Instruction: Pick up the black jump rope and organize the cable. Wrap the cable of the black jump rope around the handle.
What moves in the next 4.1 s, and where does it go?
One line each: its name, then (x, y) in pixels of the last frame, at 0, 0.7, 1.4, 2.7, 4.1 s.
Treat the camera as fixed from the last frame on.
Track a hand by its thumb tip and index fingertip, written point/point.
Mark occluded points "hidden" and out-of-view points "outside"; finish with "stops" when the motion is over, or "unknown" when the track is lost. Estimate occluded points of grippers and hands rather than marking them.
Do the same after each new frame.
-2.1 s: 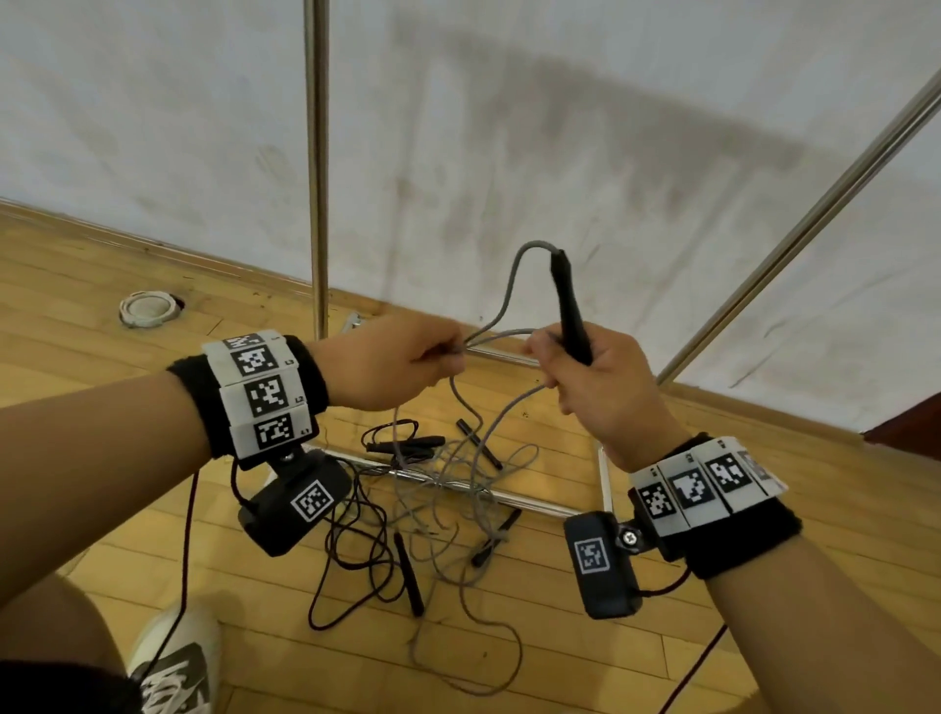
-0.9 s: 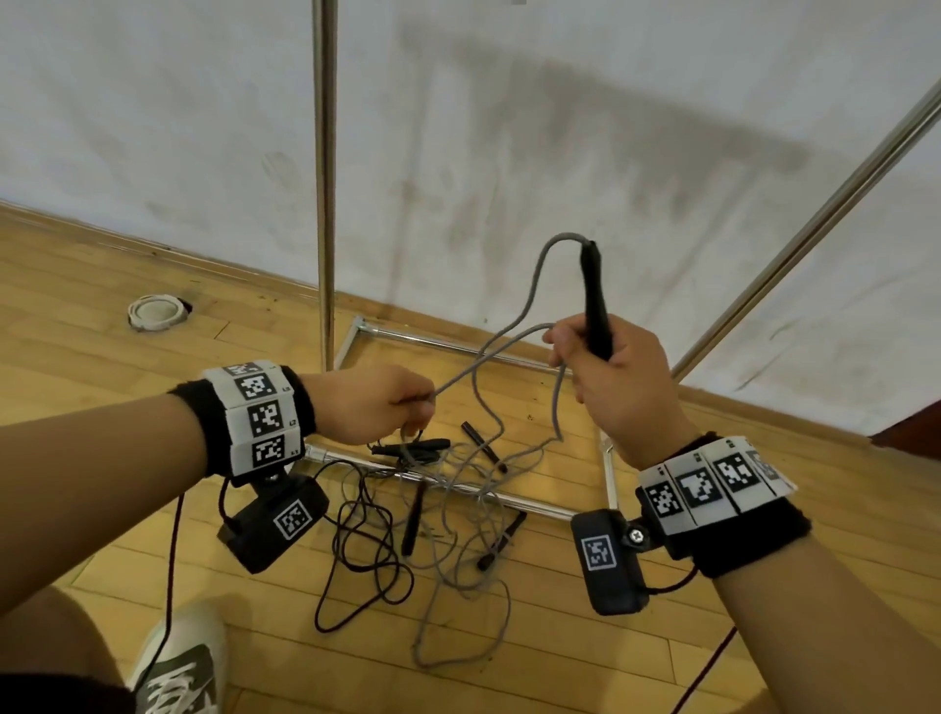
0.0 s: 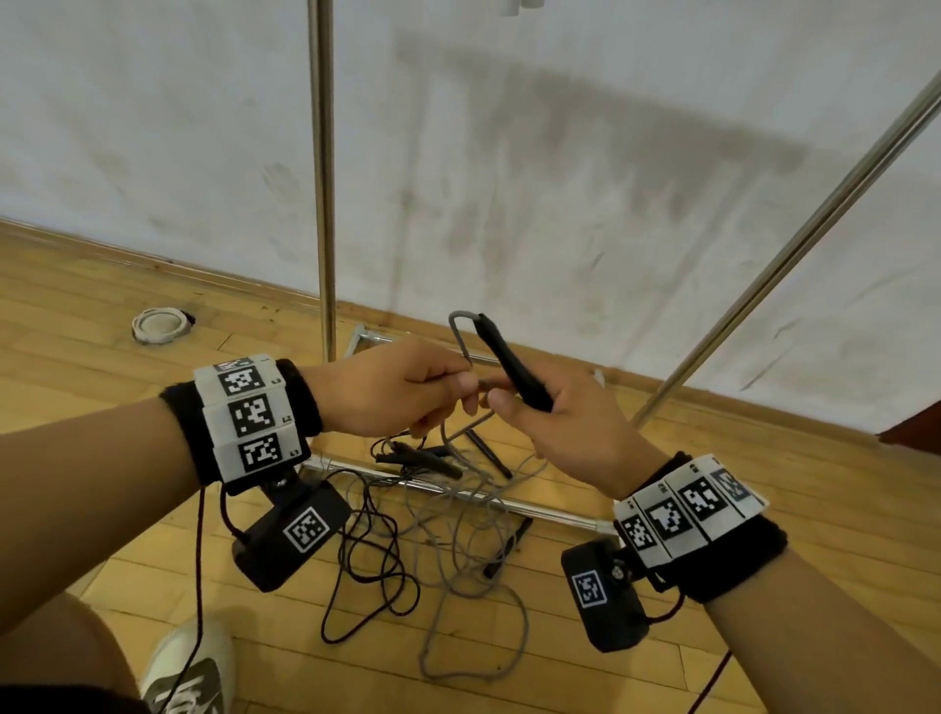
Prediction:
jump rope with black handles and gray cord: (497, 361) (489, 376) (476, 411) (527, 320) (516, 289)
left hand: (474, 379)/(469, 413) (456, 414)/(453, 404) (490, 360)/(484, 350) (494, 361)/(484, 372) (514, 309)/(496, 355)
right hand: (489, 392)/(481, 394) (556, 351)/(560, 363) (468, 413)/(464, 418) (550, 359)/(588, 353) (484, 351)/(494, 353)

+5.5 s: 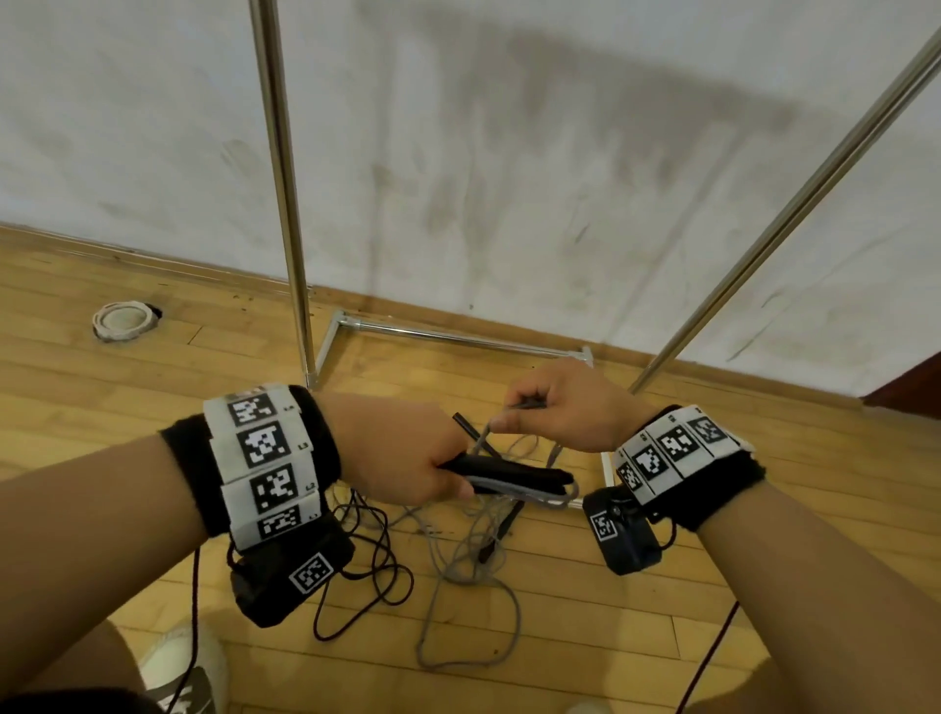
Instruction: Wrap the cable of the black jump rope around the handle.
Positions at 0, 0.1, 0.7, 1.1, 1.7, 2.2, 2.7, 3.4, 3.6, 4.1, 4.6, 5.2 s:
jump rope with black handles and gray cord: (497, 474) (495, 479) (453, 387) (450, 354) (472, 359) (495, 428) (474, 475) (483, 350) (489, 364) (487, 501) (456, 401) (492, 364)
left hand: (477, 484)/(437, 483) (475, 491)/(433, 485) (441, 396)/(414, 402) (418, 362)/(406, 377) (455, 388)/(443, 402) (465, 452)/(452, 463) (445, 488)/(414, 491) (471, 376)/(459, 395) (473, 394)/(463, 411) (465, 514)/(442, 522) (450, 417)/(427, 429) (475, 387)/(467, 402)
right hand: (485, 421)/(504, 426) (473, 422)/(494, 425) (459, 403)/(467, 415) (450, 400)/(418, 390) (469, 416)/(442, 416) (472, 452)/(450, 455) (458, 428)/(480, 446) (484, 400)/(478, 430) (483, 426)/(466, 427) (475, 468)/(505, 475) (500, 399)/(486, 408) (499, 399)/(501, 426)

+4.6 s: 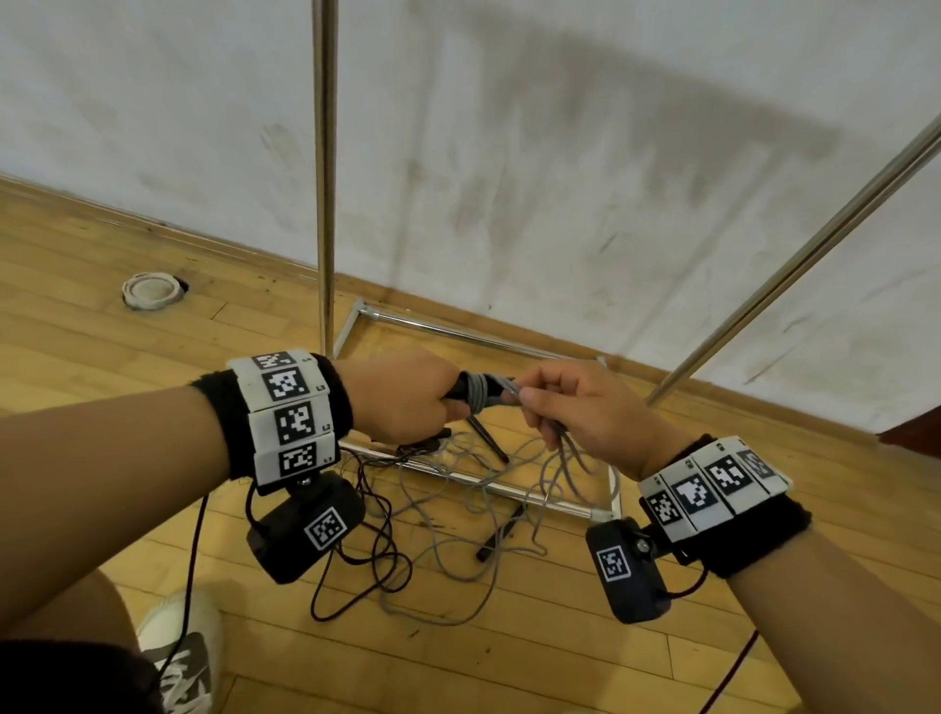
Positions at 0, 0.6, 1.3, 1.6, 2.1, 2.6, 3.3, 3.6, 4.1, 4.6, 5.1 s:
jump rope with black handles and gray cord: (478, 390) (519, 356) (504, 474) (484, 434) (500, 360) (510, 397) (494, 460) (486, 396) (510, 369) (518, 403) (501, 472)
left hand: (471, 406)/(448, 415) (501, 377)/(490, 391) (483, 477)/(460, 481) (466, 446)/(446, 448) (480, 379)/(466, 397) (484, 412)/(476, 425) (468, 468)/(447, 476) (470, 413)/(450, 424) (485, 391)/(477, 405) (484, 419)/(473, 435) (469, 482)/(442, 492)
right hand: (522, 392)/(507, 400) (523, 390)/(521, 418) (510, 444)/(549, 450) (522, 409)/(525, 435) (521, 398)/(507, 407) (518, 430)/(503, 438) (517, 425)/(538, 431) (543, 389)/(528, 402) (541, 395)/(532, 410) (534, 431)/(524, 442) (530, 447)/(543, 455)

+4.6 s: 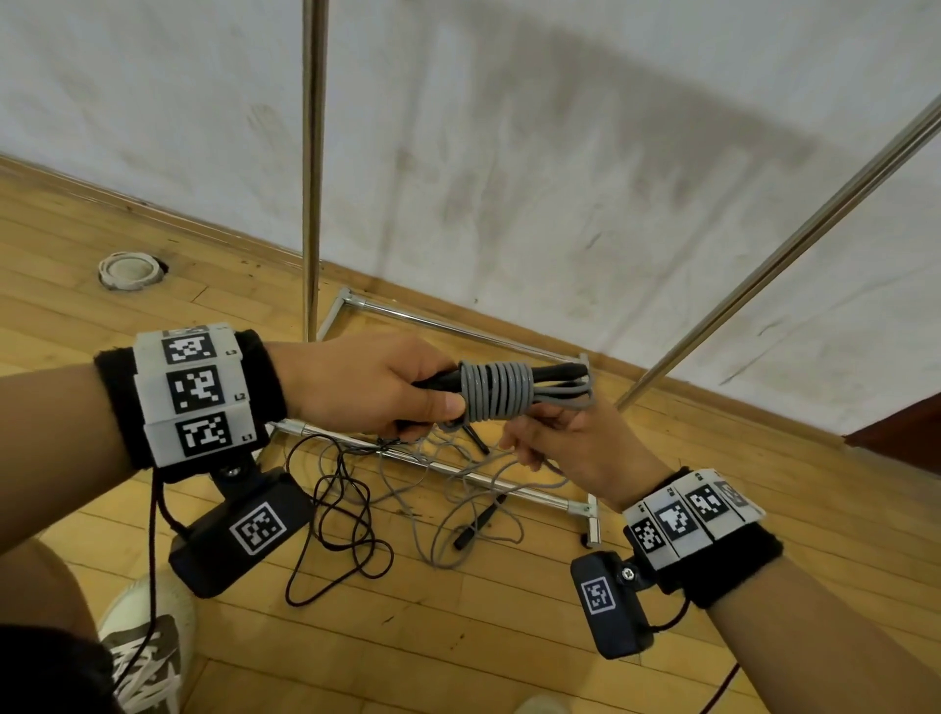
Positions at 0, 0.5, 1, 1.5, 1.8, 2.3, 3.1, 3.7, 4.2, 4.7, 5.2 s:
jump rope with black handles and gray cord: (496, 389) (477, 456) (471, 379) (491, 345) (498, 376) (493, 443) (488, 357) (502, 388) (484, 435) (489, 361) (502, 364)
left hand: (460, 402)/(449, 418) (444, 464)/(417, 473) (451, 397)/(430, 407) (457, 365)/(449, 381) (458, 390)/(445, 406) (454, 451)/(427, 459) (460, 370)/(445, 386) (461, 400)/(442, 413) (449, 449)/(426, 448) (459, 379)/(441, 386) (466, 380)/(451, 395)
right hand: (510, 418)/(500, 428) (506, 433)/(519, 441) (528, 378)/(513, 386) (525, 372)/(507, 391) (527, 427)/(509, 427) (527, 441)/(512, 446) (540, 384)/(531, 382) (533, 415)/(526, 424) (524, 410)/(548, 420) (548, 384)/(530, 380) (529, 395)/(514, 412)

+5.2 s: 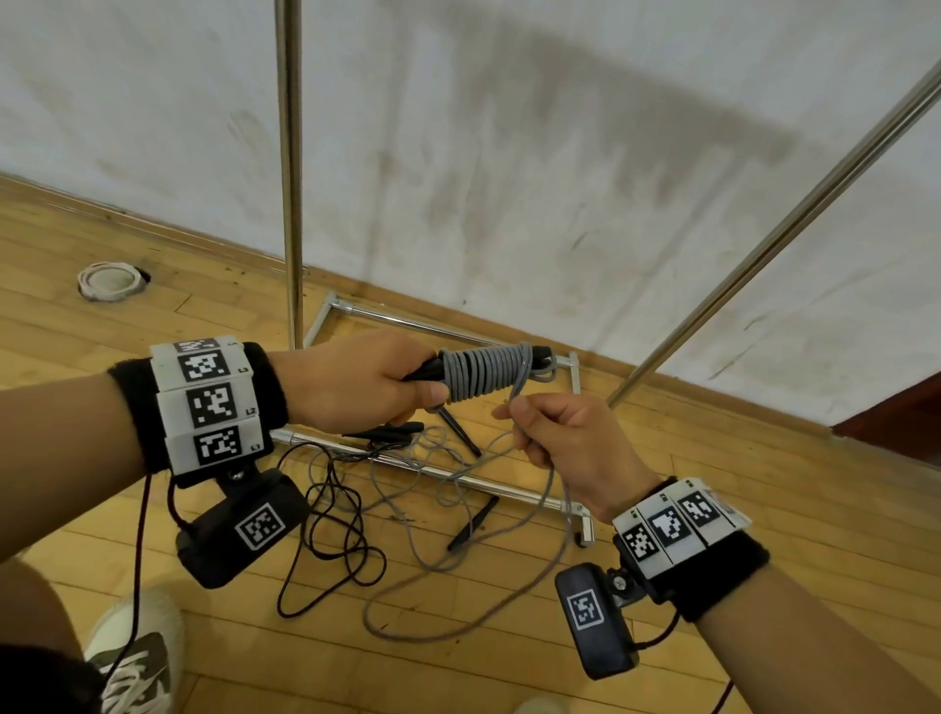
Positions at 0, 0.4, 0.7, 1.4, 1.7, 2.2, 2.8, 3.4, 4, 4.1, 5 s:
jump rope with black handles and gray cord: (485, 369) (489, 414) (481, 459) (474, 400) (477, 363) (488, 352) (490, 340) (489, 443) (472, 402) (477, 388) (488, 356)
left hand: (449, 387)/(434, 402) (443, 431)/(428, 442) (438, 469)/(413, 474) (441, 415)/(420, 417) (446, 383)/(424, 391) (456, 379)/(442, 386) (456, 368)/(448, 384) (447, 456)/(424, 461) (442, 419)/(421, 420) (447, 405)/(426, 408) (464, 367)/(454, 409)
right hand: (513, 399)/(499, 417) (494, 441)/(496, 451) (510, 440)/(498, 440) (540, 374)/(535, 412) (520, 395)/(506, 397) (515, 394)/(502, 382) (511, 386)/(489, 386) (506, 420)/(522, 425) (511, 405)/(512, 426) (507, 401)/(513, 420) (508, 373)/(505, 354)

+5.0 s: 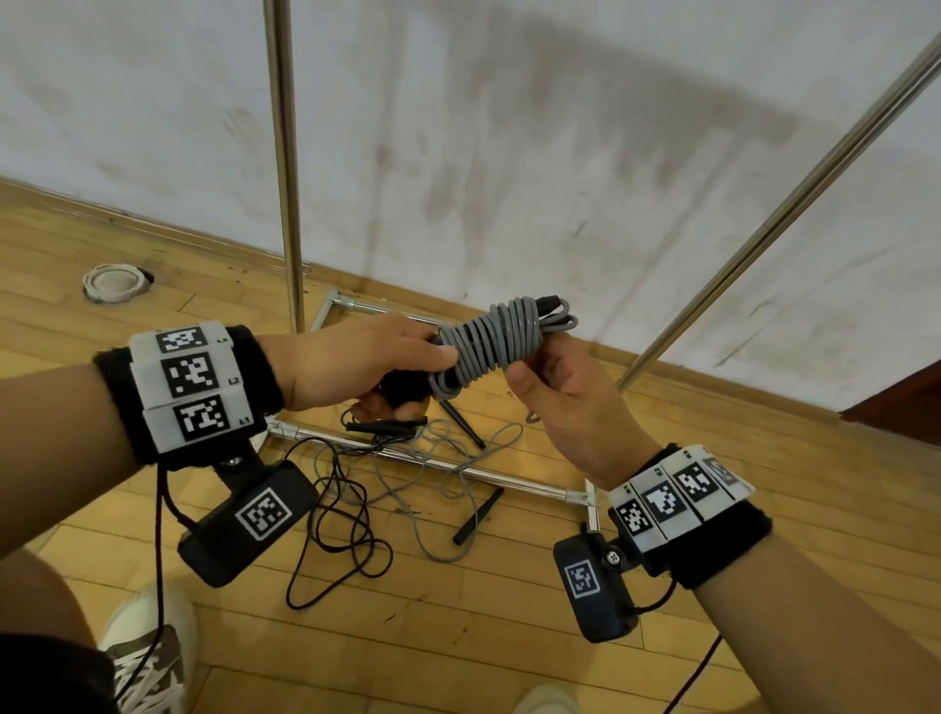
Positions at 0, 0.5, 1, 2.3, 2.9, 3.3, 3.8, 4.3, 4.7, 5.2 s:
jump rope with black handles and gray cord: (484, 343) (472, 363) (450, 382) (448, 389) (436, 387) (443, 390) (442, 387) (438, 380) (439, 381) (446, 396)
left hand: (459, 354)/(450, 397) (476, 324)/(466, 357) (479, 416)/(471, 385) (474, 418)/(444, 374) (469, 381)/(435, 386) (475, 389)/(446, 391) (475, 417)/(443, 383) (466, 399)/(431, 379) (464, 403)/(432, 371) (476, 421)/(442, 375)
right hand: (504, 360)/(502, 341) (473, 379)/(474, 345) (457, 431)/(451, 403) (484, 388)/(484, 382) (475, 395)/(470, 379) (482, 391)/(485, 383) (469, 395)/(488, 379) (461, 383)/(482, 378) (463, 368)/(483, 375) (474, 372)/(473, 383)

